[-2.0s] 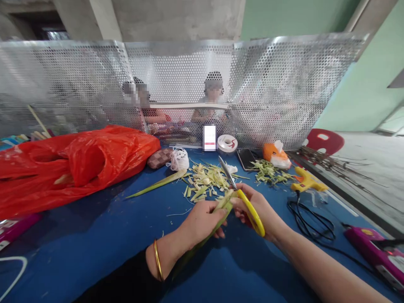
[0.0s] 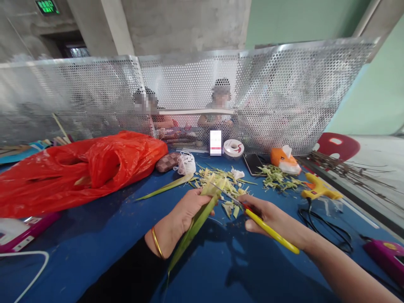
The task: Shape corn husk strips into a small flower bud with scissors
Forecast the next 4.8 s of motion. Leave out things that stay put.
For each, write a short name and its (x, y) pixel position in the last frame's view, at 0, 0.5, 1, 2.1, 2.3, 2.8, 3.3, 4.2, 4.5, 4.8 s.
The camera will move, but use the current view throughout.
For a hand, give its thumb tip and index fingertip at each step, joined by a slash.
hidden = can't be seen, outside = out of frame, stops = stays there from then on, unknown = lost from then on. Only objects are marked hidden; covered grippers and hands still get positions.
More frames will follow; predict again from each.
wide green corn husk: (199, 219) (197, 221) (199, 225) (220, 217) (219, 211) (234, 220) (225, 206) (207, 183) stops
scissors with yellow and red handles: (249, 212) (246, 214) (245, 216) (240, 210) (237, 214) (246, 205) (259, 194) (256, 204) stops
left hand: (217, 199)/(217, 200) (217, 202)/(218, 200) (224, 207)/(222, 207) (211, 191)/(213, 185) (212, 191)/(211, 186) (225, 214)/(228, 205) (218, 200)/(219, 206) (200, 180)/(202, 182) stops
right hand: (240, 224)/(237, 208) (235, 219)/(238, 220) (236, 228)/(236, 217) (229, 222)/(232, 209) (224, 231)/(228, 211) (233, 217)/(235, 204) (244, 203)/(246, 189) (241, 206)/(241, 200) (241, 204)/(242, 204) (241, 204)/(243, 207)

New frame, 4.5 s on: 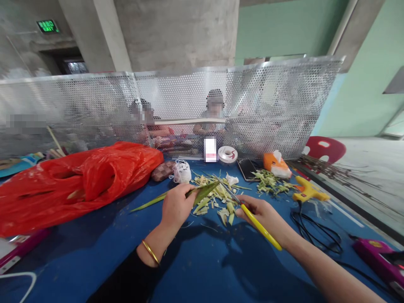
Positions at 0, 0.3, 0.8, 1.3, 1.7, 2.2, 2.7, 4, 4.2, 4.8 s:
wide green corn husk: (203, 192) (203, 192) (201, 207) (199, 193) (198, 192) (199, 188) (202, 187) (205, 206) stops
scissors with yellow and red handles: (245, 209) (245, 208) (245, 208) (241, 200) stops
left hand: (195, 190)/(198, 192) (195, 191)/(198, 192) (204, 199)/(207, 196) (201, 189)/(199, 182) (203, 191)/(203, 187) (205, 194)/(207, 191) (204, 193)/(207, 187) (205, 215)/(203, 206) (203, 218)/(207, 197) (202, 220)/(210, 199)
right hand: (234, 211)/(236, 211) (234, 210)/(237, 213) (244, 210)/(242, 201) (204, 210)/(213, 205) (210, 198)/(212, 203) (204, 203)/(209, 200) (210, 188)/(215, 198) (213, 203)/(214, 208) (215, 204)/(214, 208) (230, 179)/(227, 178)

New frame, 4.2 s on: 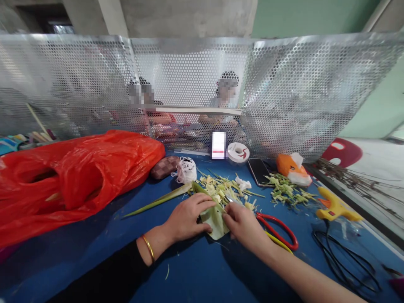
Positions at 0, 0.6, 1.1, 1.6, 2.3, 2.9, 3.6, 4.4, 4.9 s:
wide green corn husk: (213, 217) (216, 216) (214, 224) (214, 219) (210, 213) (212, 223) (212, 213) (209, 225) (216, 226)
crumpled white tissue: (242, 183) (241, 182) (211, 208) (237, 214) (210, 229) (213, 210) (215, 209) (201, 207) (245, 280)
left hand: (212, 232)/(217, 206) (210, 233)/(219, 207) (212, 234)/(215, 208) (213, 235)/(216, 203) (212, 238)/(214, 199) (212, 240)/(215, 197) (213, 245)/(206, 232) (205, 252)/(208, 231) (213, 264)/(215, 238)
right hand: (225, 215)/(225, 220) (243, 185)/(238, 183) (216, 208)/(212, 212) (235, 217)/(232, 223) (218, 235)/(209, 245) (221, 212)/(216, 217) (222, 211)/(216, 217) (202, 216)/(203, 216) (239, 260)/(245, 281)

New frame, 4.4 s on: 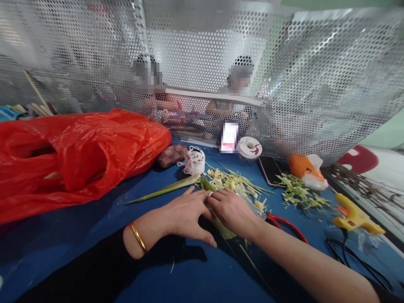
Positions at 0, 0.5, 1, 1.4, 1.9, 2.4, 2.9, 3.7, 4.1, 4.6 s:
wide green corn husk: (218, 221) (226, 223) (229, 229) (221, 215) (221, 214) (223, 217) (225, 231) (224, 226) (224, 226) (224, 217)
crumpled white tissue: (209, 200) (257, 284) (215, 202) (218, 172) (212, 175) (238, 175) (222, 203) (223, 202) (229, 195) (236, 184)
left hand: (214, 249)/(216, 226) (223, 263)/(224, 235) (227, 273)/(224, 246) (227, 268)/(224, 249) (227, 267)/(225, 246) (225, 257)/(222, 244) (212, 233)/(218, 241) (213, 234)/(215, 239) stops
right hand: (210, 210)/(211, 211) (252, 263)/(259, 287) (219, 201)/(214, 205) (227, 175)/(220, 175) (217, 177)/(214, 179) (246, 175)/(241, 177) (230, 200)/(225, 203) (228, 197)/(224, 198) (207, 181)/(208, 175) (232, 176)/(231, 181)

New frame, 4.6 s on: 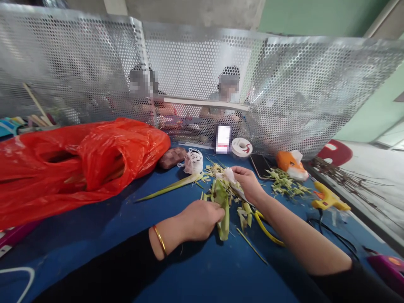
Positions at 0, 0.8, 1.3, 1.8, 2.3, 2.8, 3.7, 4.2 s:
wide green corn husk: (222, 206) (224, 218) (223, 212) (222, 207) (220, 212) (219, 214) (216, 198) (220, 166)
crumpled white tissue: (231, 178) (220, 203) (213, 186) (216, 170) (219, 199) (215, 200) (231, 176) (258, 185)
left hand: (216, 222)/(219, 225) (215, 221)/(218, 225) (216, 220)/(218, 223) (215, 221)/(219, 225) (214, 235)/(217, 232) (216, 236)/(210, 235) (209, 215)/(212, 220) (196, 175)/(193, 175)
right hand: (227, 171)/(227, 176) (222, 199)/(217, 203) (218, 188)/(214, 190) (220, 177)/(216, 179) (223, 199)/(219, 201) (219, 204)/(214, 207) (236, 174)/(231, 175) (248, 178)/(243, 179)

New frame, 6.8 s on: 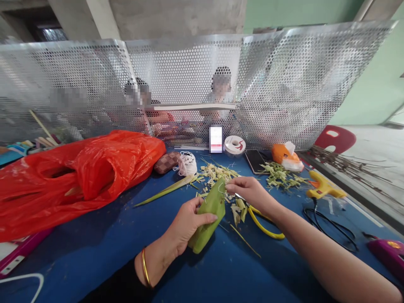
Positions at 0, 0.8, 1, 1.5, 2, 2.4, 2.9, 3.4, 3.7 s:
wide green corn husk: (211, 214) (210, 217) (211, 216) (211, 216) (212, 215) (213, 217) (215, 221) (216, 213) (209, 206)
crumpled white tissue: (246, 183) (246, 183) (246, 183) (246, 183) (246, 183) (246, 183) (246, 183) (237, 180) (241, 182)
left hand: (219, 217)/(211, 209) (221, 221)/(212, 213) (220, 220)/(211, 212) (221, 221)/(212, 212) (220, 219)/(215, 208) (222, 221)/(214, 213) (219, 229)/(210, 223) (222, 220)/(216, 210) (214, 210)/(213, 201)
right hand: (226, 188)/(229, 193) (224, 188)/(227, 187) (227, 185)/(231, 190) (225, 188)/(228, 192) (242, 170)/(242, 178) (232, 179)/(231, 183) (211, 208)/(215, 208) (236, 179)/(235, 181) (230, 181)/(227, 177)

